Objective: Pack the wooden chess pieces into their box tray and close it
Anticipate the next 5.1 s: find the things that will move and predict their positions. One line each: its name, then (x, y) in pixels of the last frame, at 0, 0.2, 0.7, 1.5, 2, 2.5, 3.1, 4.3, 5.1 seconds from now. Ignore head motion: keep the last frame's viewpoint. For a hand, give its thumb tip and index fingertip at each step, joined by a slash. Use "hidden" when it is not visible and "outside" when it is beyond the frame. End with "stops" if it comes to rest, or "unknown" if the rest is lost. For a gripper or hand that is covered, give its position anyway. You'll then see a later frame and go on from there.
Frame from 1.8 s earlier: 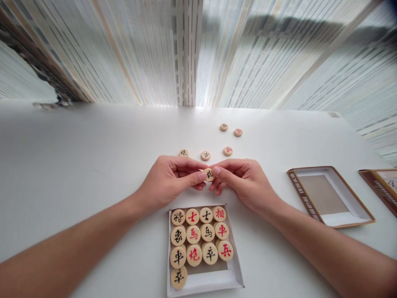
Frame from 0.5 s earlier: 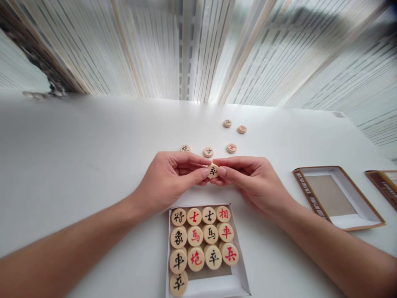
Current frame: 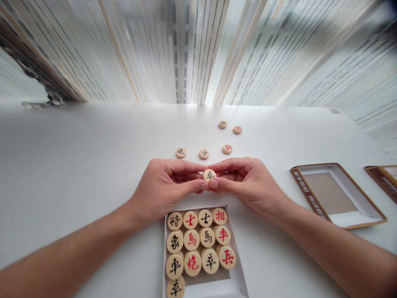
left hand: (213, 190)/(215, 169) (212, 186)/(214, 171) (213, 190)/(219, 179) (212, 186)/(218, 173) (210, 190)/(220, 178) (212, 186)/(217, 175) (211, 186)/(216, 177) (211, 181)/(213, 166) (211, 183)/(214, 170)
right hand: (208, 191)/(203, 169) (207, 192)/(205, 175) (206, 187)/(209, 185) (205, 198)/(210, 181) (207, 189)/(212, 187) (208, 199)/(209, 183) (208, 195)/(206, 183) (215, 177)/(208, 167) (211, 178)/(210, 182)

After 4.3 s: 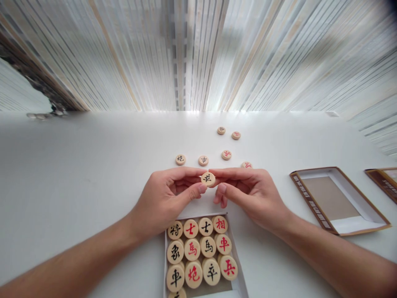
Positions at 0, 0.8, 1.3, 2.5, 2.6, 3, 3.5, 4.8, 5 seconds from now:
wooden chess piece with black 卒 character: (208, 179) (210, 184) (210, 182) hidden hidden (212, 195) (212, 193) (212, 201) (220, 211)
left hand: (211, 189)/(212, 173) (210, 191)/(213, 177) (207, 187)/(211, 174) (209, 200)/(225, 187) (210, 201)/(224, 188) (210, 201)/(224, 190) (209, 201)/(221, 184) (211, 208)/(210, 198) (192, 198)/(190, 183)
right hand: (214, 185)/(207, 175) (210, 187)/(210, 190) (206, 200)/(206, 189) (203, 203)/(215, 197) (203, 203)/(215, 197) (206, 203)/(215, 199) (209, 202)/(214, 197) (211, 224)/(205, 195) (221, 238)/(213, 212)

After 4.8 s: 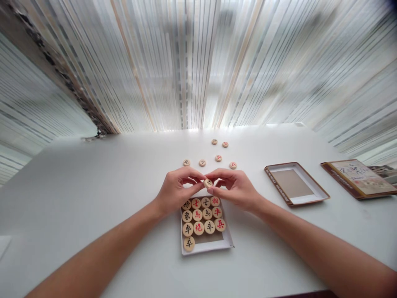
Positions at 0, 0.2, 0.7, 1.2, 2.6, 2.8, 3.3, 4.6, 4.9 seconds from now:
wooden chess piece with black 卒 character: (208, 183) (212, 185) (197, 240) (188, 247) (189, 243) stops
left hand: (207, 184)/(207, 180) (196, 175)/(194, 169) (180, 184)/(183, 182) (180, 189)/(186, 190) (181, 190)/(185, 188) (182, 189)/(185, 187) (184, 189)/(186, 189) (183, 180)/(184, 182) (181, 182)/(183, 184)
right hand: (207, 192)/(203, 178) (212, 195)/(208, 183) (203, 244)/(191, 241) (197, 251)/(186, 250) (221, 185)/(223, 193) (226, 173)/(226, 184) (223, 177)/(223, 187) (237, 157)/(236, 156) (235, 169)/(228, 160)

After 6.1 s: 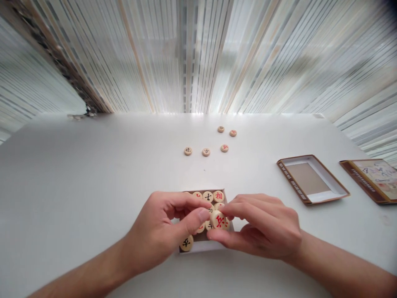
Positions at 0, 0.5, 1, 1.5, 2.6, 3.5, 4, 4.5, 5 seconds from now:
wooden chess piece with red 兵 character: (219, 220) (207, 211) (203, 203) (199, 196) (200, 203) (202, 206) (202, 202) stops
left hand: (209, 212)/(217, 211) (211, 213)/(220, 204) (197, 201)/(205, 194) (198, 206)/(202, 190) (197, 215)/(202, 197) (200, 219)/(209, 202) (197, 212)/(204, 201) (193, 210)/(201, 196) (196, 208)/(200, 199)
right hand: (210, 231)/(223, 220) (209, 216)/(211, 213) (188, 206)/(199, 204) (203, 209)/(193, 189) (199, 222)/(189, 202) (203, 229)/(191, 201) (200, 221)/(192, 197) (201, 210)/(192, 193) (201, 209)/(193, 193)

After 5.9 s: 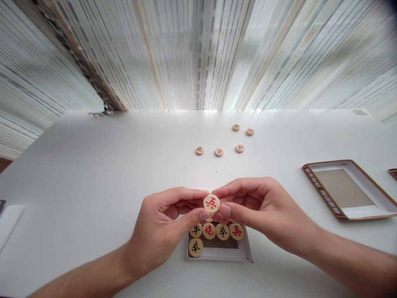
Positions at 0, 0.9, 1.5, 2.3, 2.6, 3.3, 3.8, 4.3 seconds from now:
wooden chess piece with red 兵 character: (212, 204) (212, 204) (212, 207) (214, 209) (217, 214) (217, 214) (214, 207) (211, 208)
left hand: (211, 213)/(212, 196) (212, 212)/(218, 197) (213, 213)/(213, 202) (214, 229)/(214, 205) (213, 225)/(223, 213) (214, 225)/(221, 211) (210, 210)/(215, 201) (211, 214)/(226, 210)
right hand: (216, 220)/(207, 194) (218, 215)/(209, 199) (224, 212)/(216, 214) (212, 236)/(207, 205) (213, 235)/(214, 217) (217, 233)/(213, 218) (215, 225)/(211, 204) (211, 224)/(216, 220)

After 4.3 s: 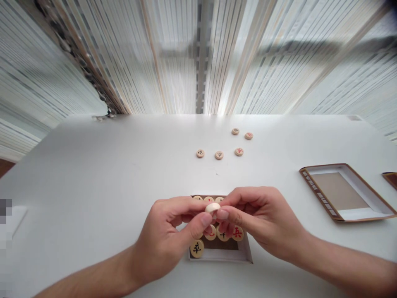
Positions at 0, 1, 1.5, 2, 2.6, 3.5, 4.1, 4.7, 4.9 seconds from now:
wooden chess piece with red 兵 character: (213, 209) (216, 240) (215, 250) (213, 250) (212, 249) (210, 249) stops
left hand: (212, 215)/(227, 210) (195, 191)/(203, 195) (195, 191)/(204, 196) (196, 193)/(205, 196) (196, 194)/(205, 197) (196, 194)/(203, 197) (204, 172)/(204, 173) (213, 161)/(213, 168) (213, 163)/(213, 169)
right hand: (213, 223)/(217, 220) (218, 251)/(214, 243) (218, 259)/(216, 255) (217, 258)/(213, 252) (218, 259)/(213, 250) (214, 270)/(218, 267) (246, 168)/(243, 161) (254, 143)/(249, 132) (255, 146)/(248, 141)

